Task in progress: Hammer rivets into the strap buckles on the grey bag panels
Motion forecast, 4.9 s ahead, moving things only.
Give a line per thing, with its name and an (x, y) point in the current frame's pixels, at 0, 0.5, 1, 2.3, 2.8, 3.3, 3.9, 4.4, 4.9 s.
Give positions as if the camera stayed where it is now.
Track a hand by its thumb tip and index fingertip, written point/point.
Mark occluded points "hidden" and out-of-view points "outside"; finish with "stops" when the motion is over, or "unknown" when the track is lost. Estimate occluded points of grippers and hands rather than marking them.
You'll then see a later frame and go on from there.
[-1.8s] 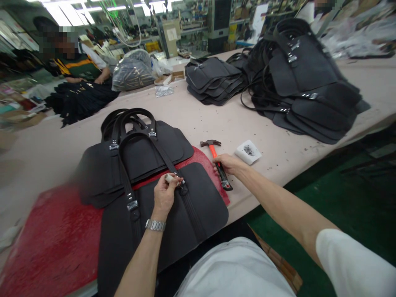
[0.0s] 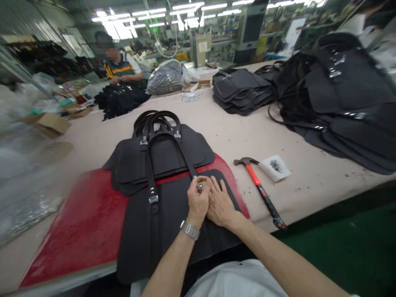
claw hammer with orange and black handle: (260, 189) (251, 179) hidden (203, 183) (250, 178) stops
small metal punch tool: (200, 187) (144, 192) (143, 201) (151, 204) (150, 205) hidden hidden outside (50, 257)
grey bag panel with buckled strap: (179, 224) (179, 224) (179, 224) (179, 224) (179, 224) (179, 224) (175, 227) outside hidden
left hand: (208, 181)/(207, 179) (150, 188)/(151, 184) (145, 200)/(145, 198) (157, 206)/(158, 201) (158, 202)/(155, 196) unknown
right hand: (205, 201)/(203, 182) (236, 185)/(238, 176) unknown

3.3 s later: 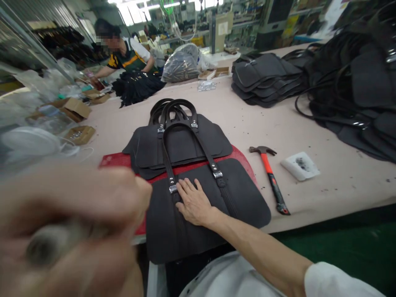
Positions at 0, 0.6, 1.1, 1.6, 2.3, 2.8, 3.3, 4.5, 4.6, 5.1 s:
claw hammer with orange and black handle: (272, 178) (272, 178) (272, 178) (272, 178) (272, 178) (272, 178) (272, 178) (273, 175) (274, 175) (285, 157)
small metal punch tool: hidden hidden outside (89, 227) (151, 175) hidden hidden (213, 167) (213, 166) (222, 170)
grey bag panel with buckled strap: (204, 206) (198, 214) outside hidden hidden hidden hidden hidden hidden hidden
grey bag panel with buckled strap: (182, 143) (182, 143) (182, 143) (182, 143) (182, 143) (183, 140) (193, 155) (204, 205) stops
right hand: (179, 205)/(178, 187) (210, 174)/(215, 168) (117, 205)/(124, 184) unknown

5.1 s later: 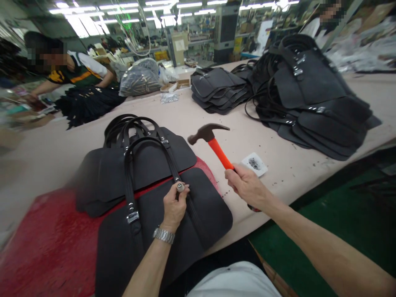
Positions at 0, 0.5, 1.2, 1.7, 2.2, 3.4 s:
claw hammer with orange and black handle: (229, 167) (231, 174) (235, 186) (234, 186) (234, 186) (174, 184)
small metal punch tool: (181, 187) (180, 188) (180, 189) (180, 191) (161, 183) (122, 227)
left hand: (188, 190)/(186, 186) (186, 189)/(185, 187) (186, 190)/(186, 189) (187, 186)/(187, 184) (165, 198)/(169, 184) (129, 226)/(128, 222)

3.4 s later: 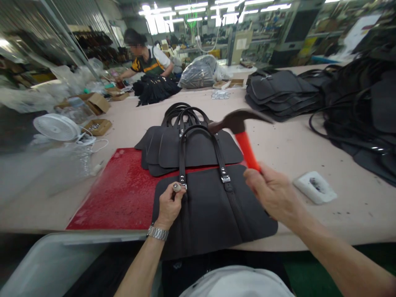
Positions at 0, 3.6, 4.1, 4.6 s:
claw hammer with orange and black handle: (254, 165) (285, 187) stops
grey bag panel with buckled strap: (199, 146) (199, 146) (195, 147) (209, 161)
right hand: (244, 176)/(248, 184) (227, 190)/(227, 178) (232, 195)/(231, 179) (236, 193)/(240, 176)

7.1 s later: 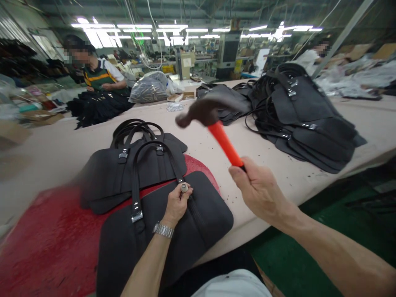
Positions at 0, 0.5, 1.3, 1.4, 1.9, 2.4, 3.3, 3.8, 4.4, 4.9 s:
claw hammer with orange and black handle: (236, 160) (258, 158) (240, 188) (240, 188) (240, 188) (236, 192) (232, 192) (161, 211) (177, 154) (195, 189)
small metal punch tool: (184, 188) (185, 189) (184, 189) (185, 190) (156, 166) (118, 223) (126, 219) (131, 223) stops
grey bag panel with buckled strap: (166, 231) (166, 231) (166, 231) (166, 231) (173, 233) (178, 230) stops
left hand: (191, 191)/(190, 190) (191, 191)/(191, 189) (193, 189)/(189, 183) (193, 186)/(190, 183) (164, 175)/(161, 165) (120, 220)/(120, 217) (134, 220)/(131, 217) (139, 222)/(139, 218) stops
right hand: (231, 175)/(235, 183) (236, 178)/(235, 184) (205, 197)/(207, 181) (192, 204)/(193, 184) (201, 200)/(200, 187) (232, 197)/(236, 198) (226, 189)/(229, 193) (166, 212)/(174, 212) (154, 201)/(164, 207) (191, 198)/(200, 204)

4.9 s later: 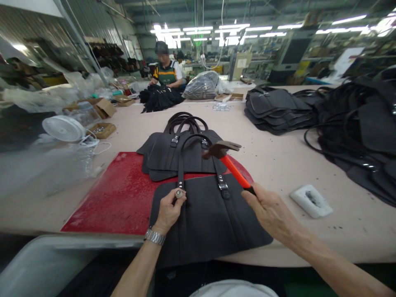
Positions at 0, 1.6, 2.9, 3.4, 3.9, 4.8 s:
claw hammer with orange and black handle: (246, 186) (272, 199) stops
small metal punch tool: (179, 194) hidden hidden (147, 171) (157, 181) (174, 196)
grey bag panel with buckled strap: (187, 153) (187, 153) (187, 153) (187, 153) (187, 154) (204, 216)
right hand: (243, 192)/(249, 201) (182, 207)/(184, 190) (217, 198)/(214, 191) (228, 197)/(229, 185) (227, 197)/(229, 181) (239, 220)/(238, 205)

